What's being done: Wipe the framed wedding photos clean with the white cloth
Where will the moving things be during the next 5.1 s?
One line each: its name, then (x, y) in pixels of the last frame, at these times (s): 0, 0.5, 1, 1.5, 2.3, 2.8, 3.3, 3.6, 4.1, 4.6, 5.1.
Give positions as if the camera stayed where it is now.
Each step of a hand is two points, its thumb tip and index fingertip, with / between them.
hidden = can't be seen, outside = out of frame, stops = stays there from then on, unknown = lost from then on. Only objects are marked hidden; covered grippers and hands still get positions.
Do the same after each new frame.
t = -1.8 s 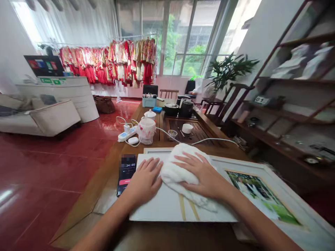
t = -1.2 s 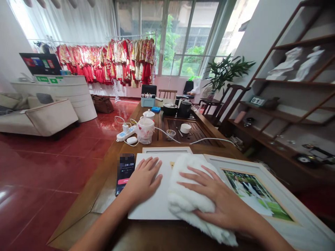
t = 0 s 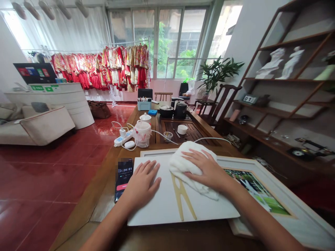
white cloth: (194, 167) (210, 198) (198, 181) (198, 179) (196, 180) (201, 174) (224, 166) (230, 167) (189, 198) hidden hidden
dark wedding photo panel with white back and stand: (179, 191) (179, 191) (179, 191) (178, 187) (176, 185) (177, 182) (173, 178) (154, 164) (161, 164) (183, 176) (192, 175)
left hand: (160, 180)/(161, 166) (160, 179)/(161, 166) (155, 175)/(159, 167) (137, 179)/(134, 175) (141, 178)/(133, 171) (142, 173)/(134, 164) (136, 174)/(129, 163) (117, 170)/(115, 160) (124, 168)/(121, 158) (144, 172)/(138, 161) (148, 169)/(145, 160)
right hand: (186, 174)/(180, 156) (209, 217)/(197, 186) (195, 185)/(188, 164) (214, 175)/(212, 167) (207, 173)/(207, 164) (213, 168)/(213, 160) (238, 163)/(242, 156) (237, 165)/(239, 159) (192, 172)/(192, 159) (192, 210)/(188, 186) (198, 186)/(182, 174)

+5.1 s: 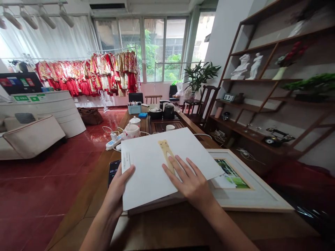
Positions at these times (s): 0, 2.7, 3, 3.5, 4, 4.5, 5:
dark wedding photo panel with white back and stand: (167, 165) (225, 177) (224, 176) (223, 176) (224, 175) (225, 176) (228, 173)
left hand: (135, 166)/(133, 159) (240, 217)/(222, 209) (242, 218)/(222, 200) (243, 224)/(216, 197) (250, 227)/(214, 197) (253, 230)/(219, 204) (144, 163)/(148, 161)
right hand: (178, 176)/(163, 166) (231, 167)/(235, 168) (231, 165)/(235, 168) (229, 169)/(233, 165) (231, 168)/(232, 165) (232, 166)/(237, 158) (161, 187)/(154, 161)

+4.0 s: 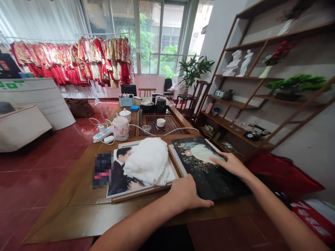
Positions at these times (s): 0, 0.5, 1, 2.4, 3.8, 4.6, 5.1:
white cloth: (148, 161) (148, 161) (148, 160) (160, 163) (153, 166) (148, 171) (147, 171)
left hand: (219, 207)/(193, 184) (219, 209)/(196, 189) (130, 154)/(134, 152) (131, 157)/(133, 149) stops
right hand: (211, 159)/(213, 156) (213, 157)/(218, 150) (143, 176)/(138, 152) (152, 166)/(147, 148) (148, 175)/(139, 158) (144, 180)/(134, 164) (143, 182)/(133, 165)

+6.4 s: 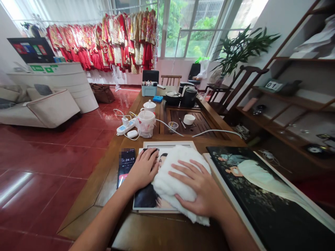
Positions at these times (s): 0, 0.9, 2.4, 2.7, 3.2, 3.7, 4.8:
white cloth: (181, 180) (189, 175) (183, 179) (191, 175) (193, 174) (192, 176) (182, 179)
right hand: (179, 196)/(169, 175) (183, 185)/(175, 167) (182, 191)/(173, 173) (186, 184)/(179, 168) (188, 183)/(181, 166) (188, 188)/(178, 170) (182, 195)/(170, 172)

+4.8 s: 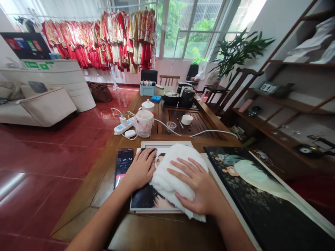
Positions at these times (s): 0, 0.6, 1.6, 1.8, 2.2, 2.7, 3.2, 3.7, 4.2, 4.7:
white cloth: (180, 178) (178, 180) (181, 178) (176, 184) (185, 177) (190, 175) (179, 180) (176, 184) (191, 175) (188, 177)
right hand: (179, 195)/(167, 172) (180, 197)/(168, 172) (183, 199)/(171, 173) (179, 207)/(165, 181) (183, 195)/(173, 172) (186, 185)/(178, 166) (179, 198)/(168, 175) (179, 203)/(165, 181) (187, 185)/(178, 167) (187, 189)/(176, 171)

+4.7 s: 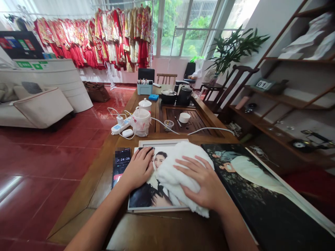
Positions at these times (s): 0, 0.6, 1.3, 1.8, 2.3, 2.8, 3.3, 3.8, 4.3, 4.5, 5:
white cloth: (185, 175) (176, 179) (175, 181) (175, 181) (186, 174) (183, 176) (188, 173) (189, 174) (191, 173) stops
right hand: (185, 187)/(173, 169) (178, 196)/(165, 177) (177, 198)/(164, 179) (175, 196)/(164, 178) (181, 181)/(174, 165) (180, 184)/(171, 168) (184, 179)/(177, 164) (185, 182)/(178, 165) (187, 183)/(178, 164) stops

